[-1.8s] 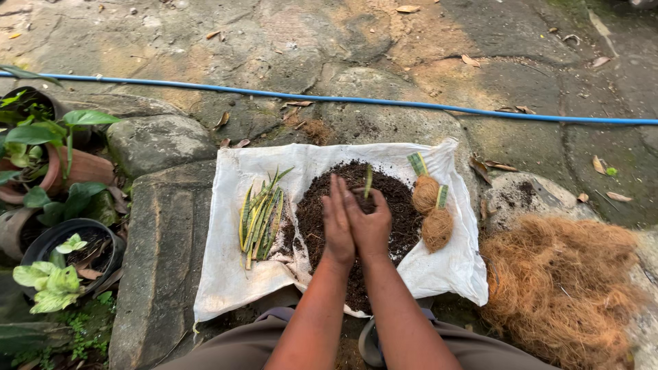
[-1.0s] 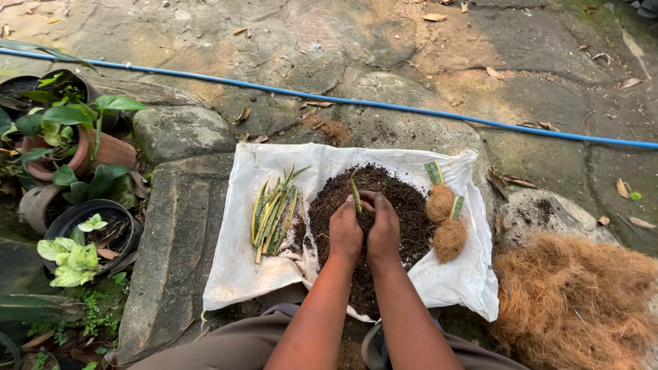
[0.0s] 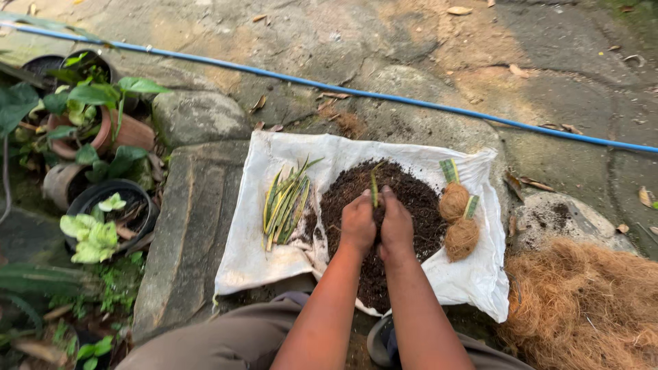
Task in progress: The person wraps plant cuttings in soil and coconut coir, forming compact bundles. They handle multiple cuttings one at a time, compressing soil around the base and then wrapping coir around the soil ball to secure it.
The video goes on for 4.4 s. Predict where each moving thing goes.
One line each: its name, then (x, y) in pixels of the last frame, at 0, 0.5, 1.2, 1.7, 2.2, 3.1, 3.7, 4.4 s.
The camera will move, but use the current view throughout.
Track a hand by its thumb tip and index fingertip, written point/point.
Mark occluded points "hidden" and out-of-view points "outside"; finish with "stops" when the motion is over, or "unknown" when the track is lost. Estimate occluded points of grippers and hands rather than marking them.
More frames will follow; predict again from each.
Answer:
soil ball with plant cutting: (377, 211) (378, 213) (373, 219) stops
left hand: (368, 197)/(385, 207) (370, 198)/(383, 199) (357, 196)/(365, 178) (363, 200)/(362, 181) (359, 195)/(357, 178) (365, 200)/(358, 177) (364, 206)/(356, 179) (356, 203)/(352, 180)
right hand: (390, 188)/(376, 198) (391, 190)/(374, 197) (392, 197)/(367, 204) (380, 200)/(367, 204) (374, 205)/(365, 203) (376, 202)/(366, 200) stops

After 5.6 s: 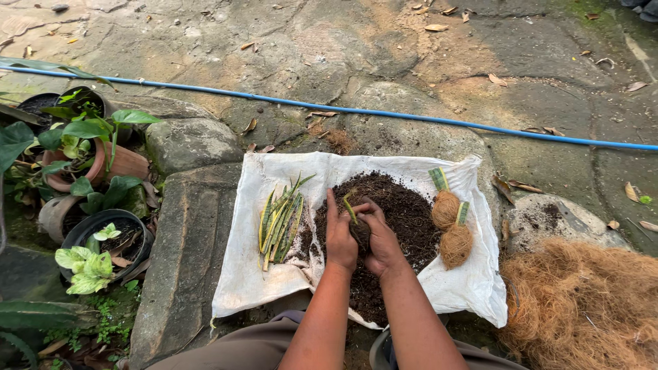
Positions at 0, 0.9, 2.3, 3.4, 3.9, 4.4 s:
soil ball with plant cutting: (360, 230) (371, 220) (424, 236) (425, 244) stops
wad of brown coconut coir: hidden hidden hidden (565, 291) (568, 277) (626, 265)
left hand: (343, 216)/(331, 191) (326, 208)/(343, 186) (353, 237)/(366, 243) (518, 287)/(500, 286) (516, 277)/(505, 275) (536, 237)/(537, 241)
right hand: (363, 214)/(362, 196) (353, 213)/(356, 211) (410, 242)/(437, 233) (545, 285)/(572, 272) (559, 286)/(568, 283) (632, 261)/(633, 248)

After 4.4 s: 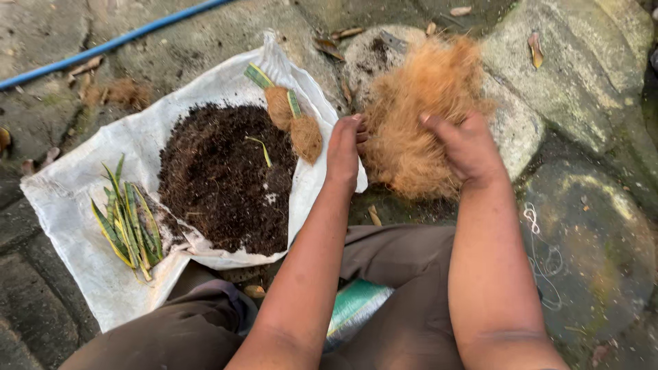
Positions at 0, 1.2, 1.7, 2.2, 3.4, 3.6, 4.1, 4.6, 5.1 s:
wad of brown coconut coir: (422, 118) (365, 117) (347, 104) (357, 98) (352, 100) (354, 97) (348, 108) (345, 105) (350, 109)
left hand: (355, 119)/(363, 118) (351, 120)/(324, 109) (292, 100)/(333, 88) (346, 106)/(338, 88) (355, 115)/(335, 96) (355, 114)/(342, 93) (345, 113)/(307, 107) (346, 117)/(326, 96) (354, 120)/(336, 98)
right hand: (422, 115)/(424, 94) (387, 113)/(396, 89) (367, 116)/(367, 82) (391, 98)/(414, 63) (359, 131)/(359, 106) (368, 116)/(367, 109) (376, 108)/(379, 96) (382, 110)/(383, 101) (371, 113)/(369, 105)

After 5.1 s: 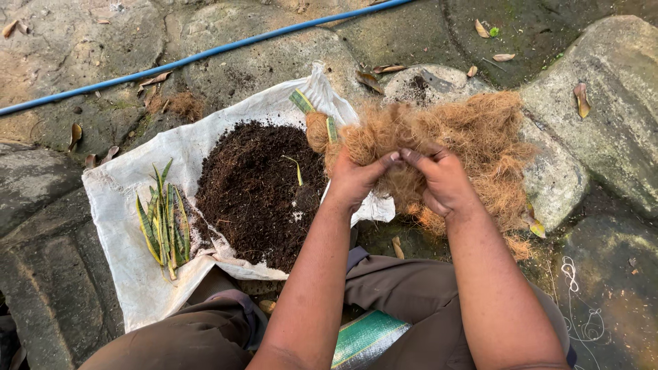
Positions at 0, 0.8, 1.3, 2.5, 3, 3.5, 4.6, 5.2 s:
wad of brown coconut coir: (389, 146) (393, 145) (399, 150) (378, 150) (367, 133) (386, 184) (353, 171) (355, 171)
left hand: (392, 157)/(376, 133) (382, 152)/(358, 138) (368, 135)/(363, 119) (344, 123)/(334, 115) (361, 140)/(366, 116) (365, 154)/(382, 155) (337, 143)/(369, 126) (341, 144)/(373, 132)
right hand: (409, 152)/(407, 144) (407, 154)/(413, 134) (408, 162)/(406, 140) (382, 178)/(387, 142) (375, 202)/(374, 141) (391, 170)/(431, 129) (424, 143)/(465, 119) (394, 164)/(402, 127)

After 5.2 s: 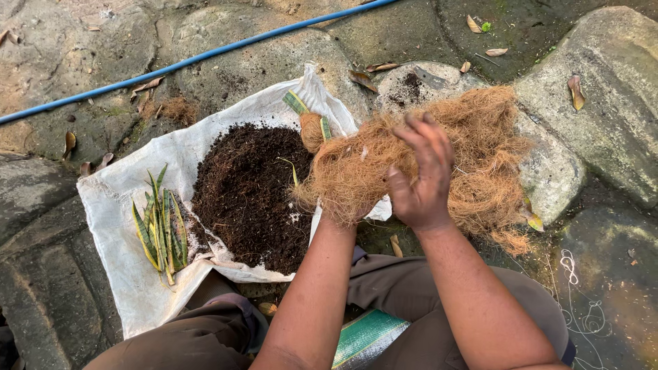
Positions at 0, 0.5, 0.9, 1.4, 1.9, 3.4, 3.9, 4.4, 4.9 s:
soil ball with plant cutting: (297, 185) (297, 185) (297, 185) (297, 185) (297, 185) (297, 185) (297, 185) (311, 191) (211, 197)
wad of brown coconut coir: (352, 170) (353, 175) (359, 177) (357, 179) (324, 177) (104, 325) (182, 252) (190, 241) hidden
extra tuft of coconut coir: hidden hidden (446, 194) (575, 125) (449, 118) hidden hidden hidden hidden
left hand: (337, 142)/(369, 129) (334, 146)/(366, 137) (337, 150)/(371, 141) (334, 149)/(372, 138) (285, 161)/(323, 139) (59, 291)/(92, 239) (114, 270)/(142, 226) (119, 268)/(149, 222) unknown
right hand: (389, 161)/(396, 124) (472, 130)/(478, 122) (448, 188)/(457, 189) (621, 115)/(584, 97) (455, 138)/(456, 96) (88, 323)/(70, 299) (279, 156)/(282, 151) (299, 200)/(316, 185) (218, 205)/(212, 163)

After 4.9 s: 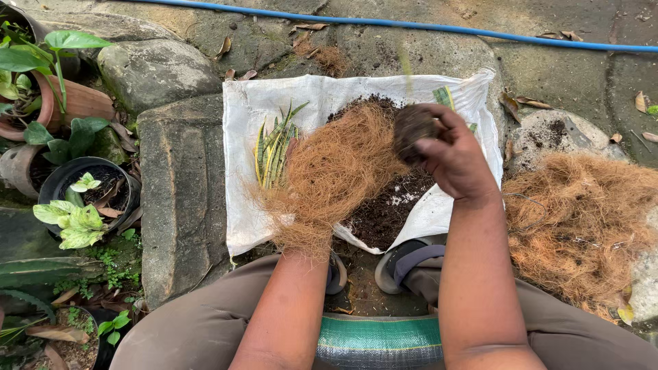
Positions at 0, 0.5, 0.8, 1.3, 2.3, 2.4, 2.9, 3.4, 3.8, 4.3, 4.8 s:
soil ball with plant cutting: (416, 134) (359, 143) (351, 140) (342, 135) (336, 139) (337, 137) (351, 140) (355, 145) (362, 151) (372, 159) (386, 151)
wad of brown coconut coir: hidden hidden hidden (312, 163) (360, 143) (359, 138) (376, 135) (363, 145) (364, 151) (371, 162) (384, 153)
right hand: (419, 143)/(420, 107) (357, 158)/(375, 115) (315, 247)/(303, 166) (315, 195)/(306, 148) (427, 170)/(457, 136) (366, 217)/(361, 187) (340, 194)/(330, 157) (356, 183)/(359, 133) (369, 190)/(383, 126) (372, 192)/(393, 130) (388, 197)/(410, 135)

